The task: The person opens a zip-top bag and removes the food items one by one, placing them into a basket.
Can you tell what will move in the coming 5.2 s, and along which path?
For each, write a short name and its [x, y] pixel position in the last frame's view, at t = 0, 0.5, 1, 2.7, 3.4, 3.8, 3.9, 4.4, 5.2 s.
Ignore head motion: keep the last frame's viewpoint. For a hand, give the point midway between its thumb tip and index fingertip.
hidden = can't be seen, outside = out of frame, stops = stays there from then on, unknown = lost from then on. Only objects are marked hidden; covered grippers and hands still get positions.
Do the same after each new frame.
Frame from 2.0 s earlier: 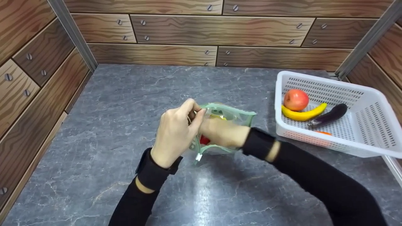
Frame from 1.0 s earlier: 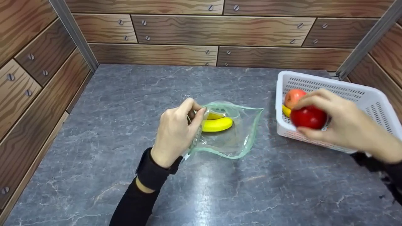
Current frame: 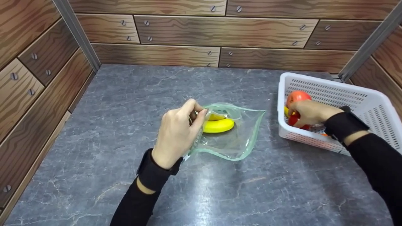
yellow-green banana: [219, 126] [219, 126] [219, 126] [210, 138] [214, 138] [246, 129] [261, 126] [316, 101] [333, 119]
right hand: [293, 126] [284, 113] [228, 140] [212, 137] [225, 142] [242, 141] [252, 138] [304, 118] [329, 125]

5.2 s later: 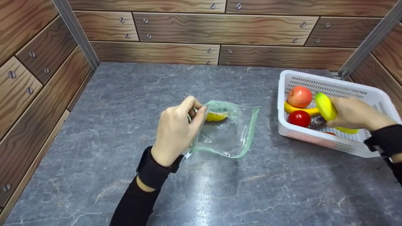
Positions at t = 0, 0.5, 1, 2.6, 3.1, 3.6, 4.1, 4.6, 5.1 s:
clear zip-top bag with green rim: [225, 129] [225, 129] [224, 129] [223, 126] [221, 119] [218, 114] [222, 117] [222, 120] [223, 123]
yellow-green banana: [333, 117] [342, 127] hidden [339, 128] stops
dark yellow oval fruit: [216, 116] [216, 116] [216, 116] hidden hidden hidden [206, 123] [217, 128] [274, 120]
right hand: [329, 123] [339, 131] unknown

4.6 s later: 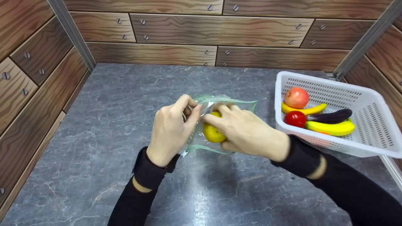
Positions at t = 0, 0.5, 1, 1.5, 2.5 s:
clear zip-top bag with green rim: [220, 121] [221, 124] [221, 124] [221, 124] [206, 100]
dark yellow oval fruit: [215, 129] [272, 121] [316, 99] [321, 101] [321, 106]
left hand: [205, 112] [205, 113] [205, 114] [204, 113] [191, 95]
right hand: [219, 134] [266, 130] [309, 107] [318, 107] [320, 102]

